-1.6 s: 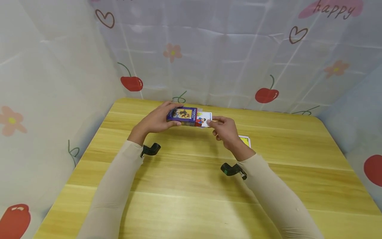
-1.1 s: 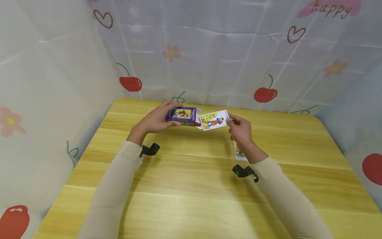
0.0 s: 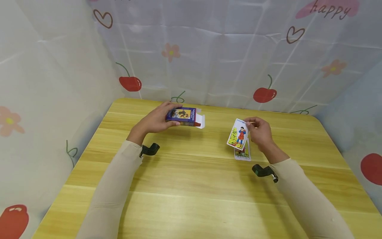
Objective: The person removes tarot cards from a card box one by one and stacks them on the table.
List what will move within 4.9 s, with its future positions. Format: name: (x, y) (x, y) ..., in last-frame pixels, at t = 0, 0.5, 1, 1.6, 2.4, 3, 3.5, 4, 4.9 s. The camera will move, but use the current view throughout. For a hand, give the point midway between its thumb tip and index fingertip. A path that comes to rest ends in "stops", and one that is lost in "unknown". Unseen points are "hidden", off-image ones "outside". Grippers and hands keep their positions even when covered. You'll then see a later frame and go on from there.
tarot card with man and green bush: (238, 134) (244, 142) (242, 145) (242, 146) stops
right hand: (248, 122) (248, 129) (244, 134) (245, 132) (239, 130) (209, 116) (201, 120) (204, 121) (215, 115)

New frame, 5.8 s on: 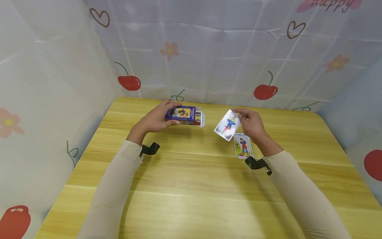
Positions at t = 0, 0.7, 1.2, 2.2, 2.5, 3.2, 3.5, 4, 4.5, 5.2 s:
tarot card with blue and red figure: (228, 125) (245, 139) (243, 146) (242, 154) stops
black tarot card with yellow window: (198, 118) (198, 118) (198, 118) (198, 118) (198, 118) (199, 117) (202, 117) (205, 117) (207, 115) (221, 120)
right hand: (238, 113) (245, 124) (245, 129) (239, 124) (215, 116) (204, 114) (211, 114) (216, 115) (218, 113) (235, 112)

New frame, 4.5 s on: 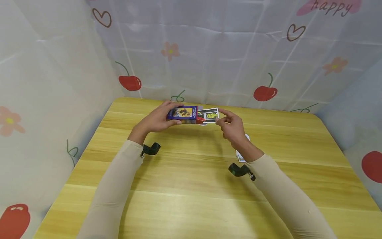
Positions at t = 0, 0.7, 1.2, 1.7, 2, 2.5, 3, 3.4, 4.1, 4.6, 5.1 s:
black tarot card with yellow window: (208, 116) (222, 121) (235, 135) (241, 142) (244, 145) (243, 147) (242, 148) (241, 147) (237, 151) stops
right hand: (218, 114) (235, 113) (242, 121) (247, 129) (249, 133) (248, 134) (248, 135) (246, 134) (205, 117) (201, 120) (209, 116)

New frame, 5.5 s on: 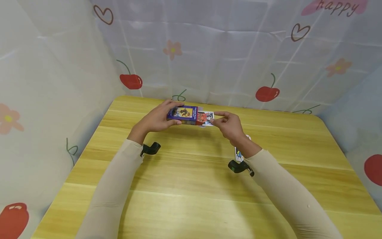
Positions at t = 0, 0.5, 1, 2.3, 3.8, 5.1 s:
tarot card with red-robed figure: (205, 118) (211, 117) (220, 124) (243, 148) (239, 155) (239, 155)
right hand: (214, 116) (224, 112) (233, 113) (245, 135) (229, 115) (213, 116)

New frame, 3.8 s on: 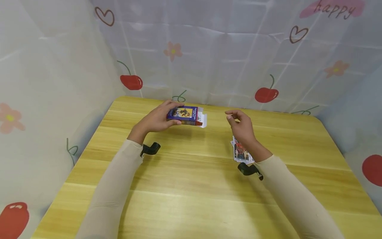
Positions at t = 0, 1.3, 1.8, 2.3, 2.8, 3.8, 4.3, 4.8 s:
gray tarot card with orange figure: (200, 116) (204, 119) (205, 118) (213, 117) (234, 136) (242, 150) (243, 145) (243, 145)
right hand: (228, 116) (213, 116) (213, 116) (229, 112) (240, 122) (246, 136) (235, 127) (208, 116)

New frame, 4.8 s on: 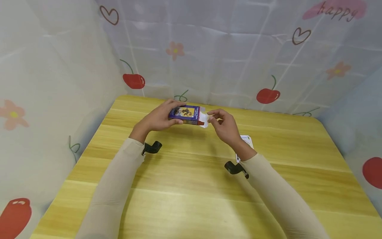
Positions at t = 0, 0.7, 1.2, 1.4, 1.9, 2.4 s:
tarot card with red figure and yellow coins: hidden (203, 120) (206, 119) (206, 119) (215, 120) (240, 134)
right hand: (210, 116) (207, 117) (215, 117) (214, 118) (230, 118) (246, 121)

